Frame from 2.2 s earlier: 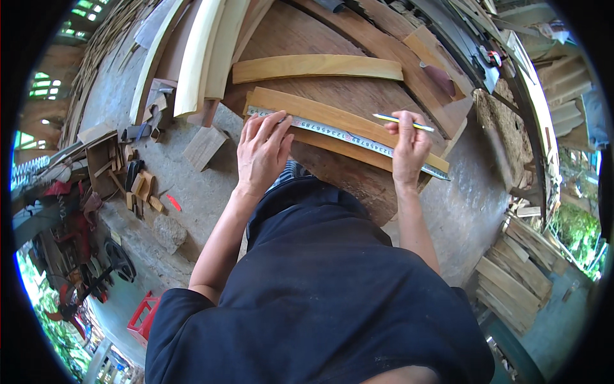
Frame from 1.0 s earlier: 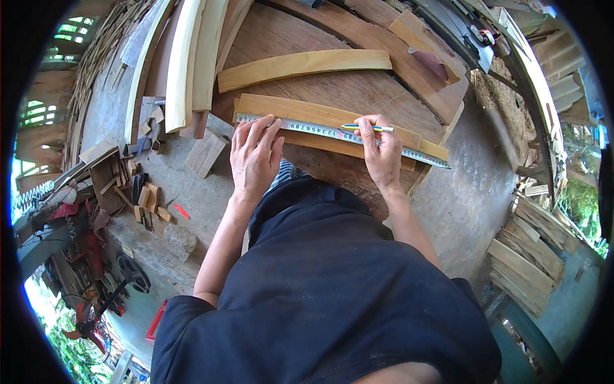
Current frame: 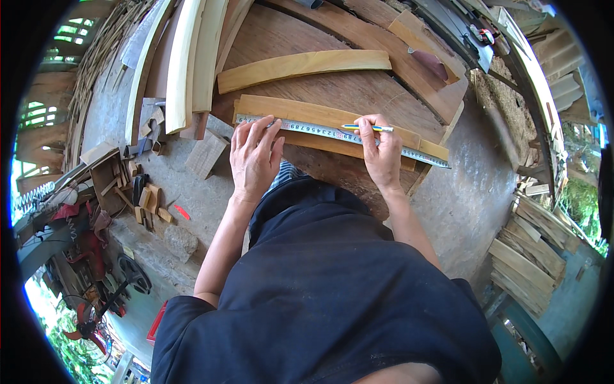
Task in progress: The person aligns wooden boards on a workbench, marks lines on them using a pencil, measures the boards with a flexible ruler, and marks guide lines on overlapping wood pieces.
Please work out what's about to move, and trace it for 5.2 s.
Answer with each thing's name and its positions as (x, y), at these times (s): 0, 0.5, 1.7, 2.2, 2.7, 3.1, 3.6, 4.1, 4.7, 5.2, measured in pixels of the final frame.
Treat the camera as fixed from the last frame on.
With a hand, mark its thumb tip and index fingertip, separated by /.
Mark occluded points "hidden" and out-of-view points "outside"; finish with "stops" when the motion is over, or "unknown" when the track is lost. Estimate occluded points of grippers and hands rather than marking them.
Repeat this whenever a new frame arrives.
striped pencil: (367, 128) (368, 126) (427, 143) (415, 141) (413, 141) (414, 140) (436, 137) (452, 150) (426, 159) (447, 173)
flexible metal ruler strip: hidden hidden hidden (351, 137) (351, 137) (351, 137) (353, 136) (353, 136) (361, 145) (403, 96)
right hand: (362, 120)/(358, 124) (362, 120)/(359, 123) (432, 133)/(417, 137) (417, 131)/(406, 137) (412, 130)/(404, 137) (413, 129)/(405, 136) (442, 131)/(428, 129) (454, 144)/(443, 140) (419, 156)/(421, 147) (445, 165)/(443, 159)

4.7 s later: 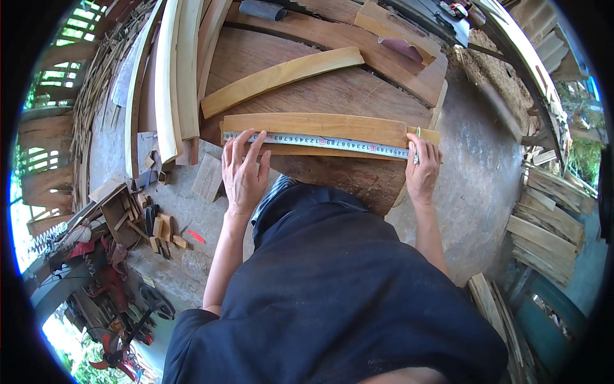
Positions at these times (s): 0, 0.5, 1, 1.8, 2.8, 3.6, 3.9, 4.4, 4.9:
striped pencil: (417, 146) (443, 156) (446, 175) (402, 87) (377, 140) (400, 121) (372, 150) (344, 175) (278, 166)
flexible metal ruler strip: (331, 143) (369, 82) (380, 102) (367, 63) stops
narrow yellow wooden slat: (280, 74) (280, 74) (280, 74) (287, 75) (286, 76) (279, 110) (288, 149) (287, 134) (256, 144)
left hand: (265, 155)/(262, 132) (292, 163)/(283, 115) (307, 156)/(303, 105) (267, 94)/(272, 69) (281, 77)/(288, 79) (263, 124)/(273, 112) (276, 162)/(294, 139) (244, 112)/(241, 86) (267, 116)/(246, 86)
right hand: (410, 144)/(410, 135) (439, 148)/(437, 143) (442, 166)/(440, 161) (395, 89)/(395, 78) (367, 139)/(368, 125) (381, 122)/(393, 104) (346, 182)/(365, 151) (311, 195)/(338, 172) (271, 198)/(272, 169)

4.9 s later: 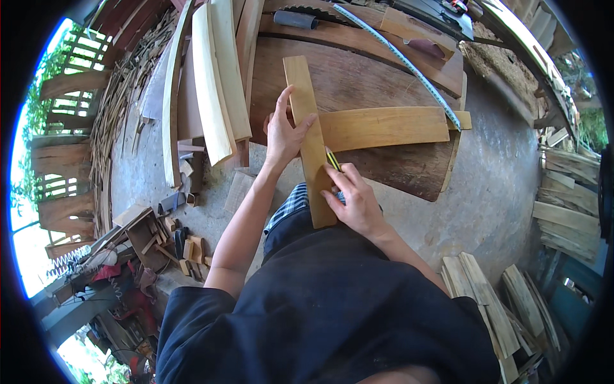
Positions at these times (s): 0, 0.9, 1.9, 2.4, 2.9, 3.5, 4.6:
striped pencil: (334, 161) (367, 154) (352, 141) (347, 139) (348, 150) (352, 155) (351, 121)
narrow yellow wooden slat: (311, 142) (315, 136) (313, 140) (312, 139) (315, 139) (317, 138) (321, 135)
left hand: (316, 116)/(291, 90) (311, 95)/(294, 74) (305, 99)/(284, 75) (305, 99)/(295, 78) (308, 100)/(297, 79) (309, 99)/(298, 79) (313, 98)/(302, 77)
right hand: (329, 194)/(329, 165) (360, 146)/(352, 139) (345, 138)/(345, 129) (340, 136)/(340, 128) (340, 146)/(340, 137) (344, 151)/(342, 144) (344, 120)/(342, 112)

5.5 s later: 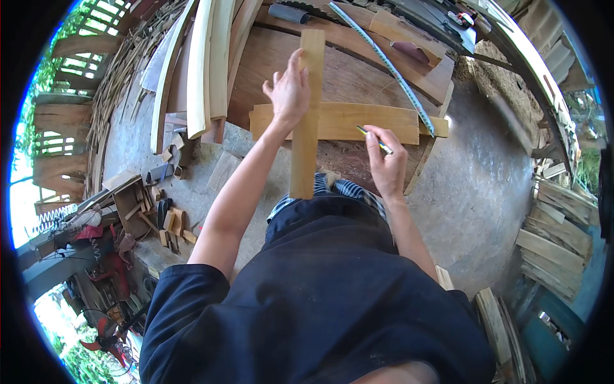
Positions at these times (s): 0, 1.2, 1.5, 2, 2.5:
striped pencil: (375, 140) (365, 133) (359, 120) (361, 150) (369, 148)
narrow yellow wooden slat: (307, 113) (323, 116) (324, 115) (327, 116) (334, 117)
left hand: (305, 73)/(298, 53) (317, 75)/(307, 54) (318, 75)/(308, 53) (321, 77)/(310, 56) (328, 78)/(317, 57)
right hand: (369, 134)/(366, 130) (360, 128)/(360, 123) (353, 116)/(354, 111) (356, 143)/(354, 140) (361, 141)/(358, 137)

